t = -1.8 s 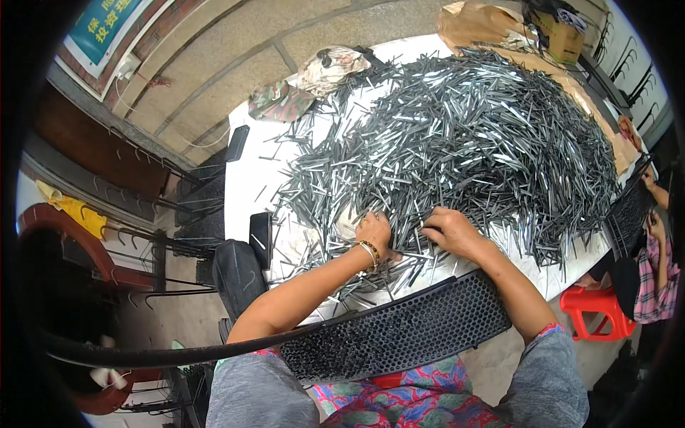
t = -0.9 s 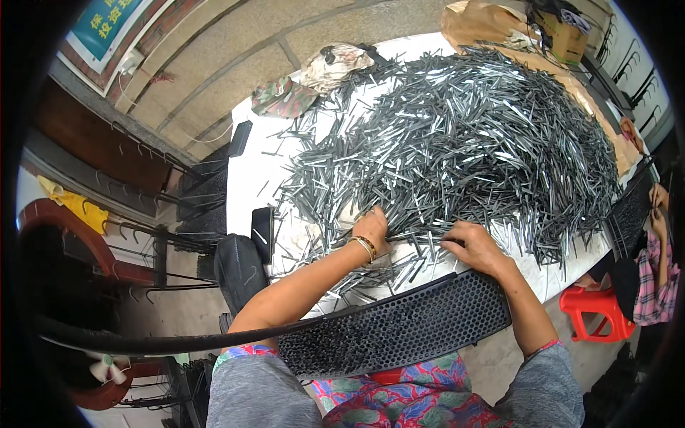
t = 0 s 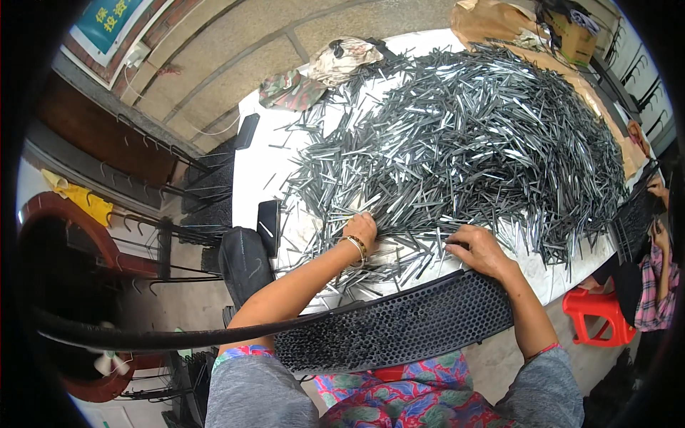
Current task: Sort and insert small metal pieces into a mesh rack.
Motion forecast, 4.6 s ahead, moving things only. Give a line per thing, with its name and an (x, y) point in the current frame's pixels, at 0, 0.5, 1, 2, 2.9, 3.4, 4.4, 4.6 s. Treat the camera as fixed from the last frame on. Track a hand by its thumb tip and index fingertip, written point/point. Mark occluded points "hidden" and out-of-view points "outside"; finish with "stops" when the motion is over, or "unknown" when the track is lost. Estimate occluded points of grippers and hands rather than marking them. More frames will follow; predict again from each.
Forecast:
bunch of thin metal pieces: hidden hidden hidden (378, 247) (347, 202) (355, 188) (350, 139) (362, 167)
left hand: (375, 246)/(363, 222) (368, 269)/(349, 232) (373, 263)/(358, 245) (374, 257)/(370, 252) (360, 195)/(357, 197) (349, 169)/(352, 175) (368, 134)/(354, 122) (357, 151)/(362, 153)
right hand: (451, 249)/(452, 243) (450, 249)/(452, 243) (449, 251)/(451, 244) (461, 248)/(461, 240) (465, 247)/(467, 241) (402, 170)/(397, 182) (380, 126)/(368, 129) (372, 148)/(362, 152)

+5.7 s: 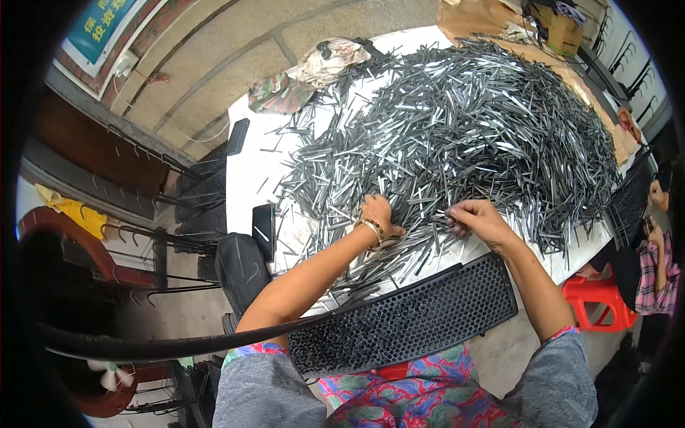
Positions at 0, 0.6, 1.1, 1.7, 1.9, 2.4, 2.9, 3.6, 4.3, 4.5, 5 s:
bunch of thin metal pieces: (382, 212) (393, 217) (369, 217) (341, 207) (339, 196) (354, 207) (359, 212) (371, 215) (343, 192) (318, 189) (280, 348)
left hand: (404, 235)/(378, 203) (403, 234)/(385, 209) (379, 233)/(374, 220) (357, 200)/(352, 204) (358, 193)/(349, 194) (365, 204)/(361, 202) (357, 197)/(360, 198) (385, 217)/(374, 203) (341, 170)/(346, 175) (308, 165)/(313, 170) (261, 326)/(269, 316)
right hand: (452, 210)/(448, 215) (464, 219)/(459, 223) (477, 221)/(471, 223) (482, 223)/(475, 225) (485, 225)/(478, 227) (473, 221)/(472, 217) (369, 239)/(371, 236) (445, 232)/(438, 227) (493, 240)/(488, 232) (494, 252)/(489, 242) (350, 366)/(342, 341)

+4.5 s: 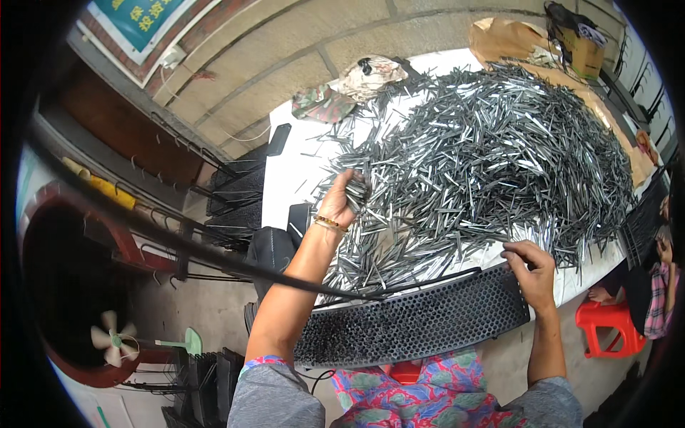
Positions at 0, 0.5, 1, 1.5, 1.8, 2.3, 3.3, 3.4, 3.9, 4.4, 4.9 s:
bunch of thin metal pieces: (356, 192) (307, 326) (394, 379) (414, 386) (421, 384) (426, 373) (424, 374) (424, 374) (431, 372) (427, 370) (425, 370)
thin metal piece: hidden hidden (432, 367) (431, 351) (446, 336) (444, 306) hidden hidden hidden hidden hidden
left hand: (349, 169)/(354, 174) (294, 303)/(302, 295) (400, 370)/(403, 367) (424, 381)/(427, 373) (433, 379)/(436, 372) (438, 366)/(439, 360) (436, 370)/(438, 361) (436, 370)/(437, 360) (441, 378)/(443, 365) (438, 368)/(441, 360) (436, 367)/(438, 363)
right hand: (510, 257)/(506, 248) (372, 348)/(367, 325) (438, 353)/(430, 350) (439, 348)/(433, 343) (457, 327)/(452, 321) (446, 300)/(444, 294) (443, 316)/(441, 307) (443, 317)/(441, 308) (428, 354)/(428, 347) (440, 310)/(440, 304) (431, 322)/(431, 316)

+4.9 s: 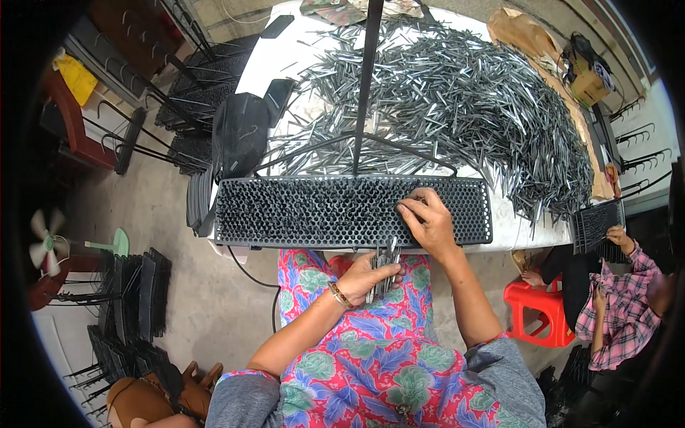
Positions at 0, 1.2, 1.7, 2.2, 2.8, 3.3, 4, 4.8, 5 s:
thin metal piece: hidden (397, 246) (415, 218) hidden hidden hidden hidden hidden hidden
thin metal piece: hidden hidden hidden hidden hidden hidden hidden (400, 249) (409, 217)
right hand: (405, 209)/(405, 202) (402, 239)/(401, 237) (426, 204)/(423, 204) (417, 208)/(418, 200) (414, 207)/(416, 196) (405, 240)/(405, 235) (406, 205)/(408, 196) (405, 233)/(404, 233) (422, 204)/(422, 202)

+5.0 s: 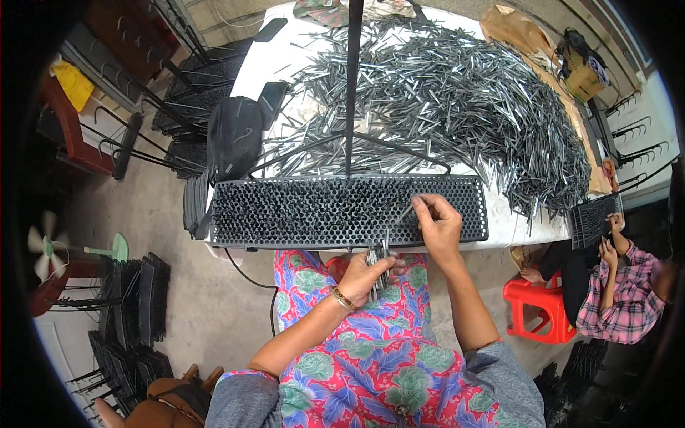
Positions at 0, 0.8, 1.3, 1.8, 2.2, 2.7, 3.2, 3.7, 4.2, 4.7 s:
right hand: (416, 203)/(416, 201) (402, 212)/(404, 203) (396, 231)/(395, 225) (396, 210)/(396, 202) (383, 232)/(381, 221) (411, 202)/(410, 197) (401, 211)/(402, 204) (396, 240)/(395, 237) (402, 211)/(404, 203) (389, 241)/(389, 240)

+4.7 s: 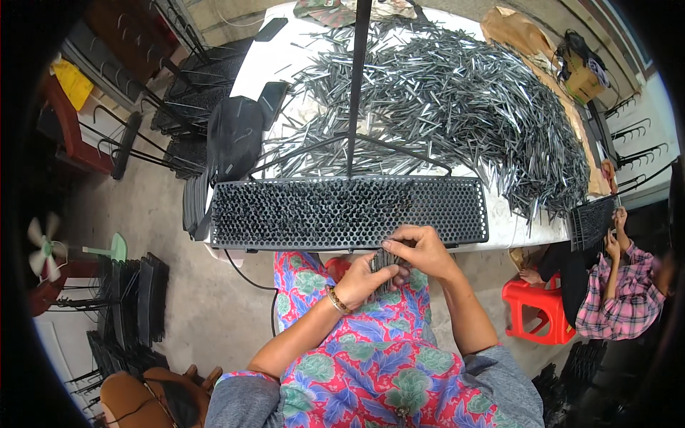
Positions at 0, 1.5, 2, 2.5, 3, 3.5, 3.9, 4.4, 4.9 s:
bunch of thin metal pieces: (383, 270) (378, 269) (375, 267) (369, 264) (369, 267) (369, 266) (369, 267) (369, 268) (363, 268)
thin metal piece: hidden hidden (387, 249) (388, 246) (390, 212) hidden hidden hidden hidden
left hand: (395, 267)/(402, 264) (390, 264)/(396, 260) (385, 260)/(393, 257) (379, 256)/(386, 253) (379, 260)/(384, 257) (380, 260)/(385, 258) (379, 261)/(385, 257) (380, 262)/(386, 258) (374, 258)/(380, 256)
right hand: (390, 243)/(390, 241) (395, 225)/(394, 214) (392, 235)/(393, 227) (394, 232)/(393, 230) (392, 216)/(395, 209) (393, 217)/(397, 210) (391, 222)/(394, 214) (390, 223)/(393, 217) (397, 225)/(397, 221)

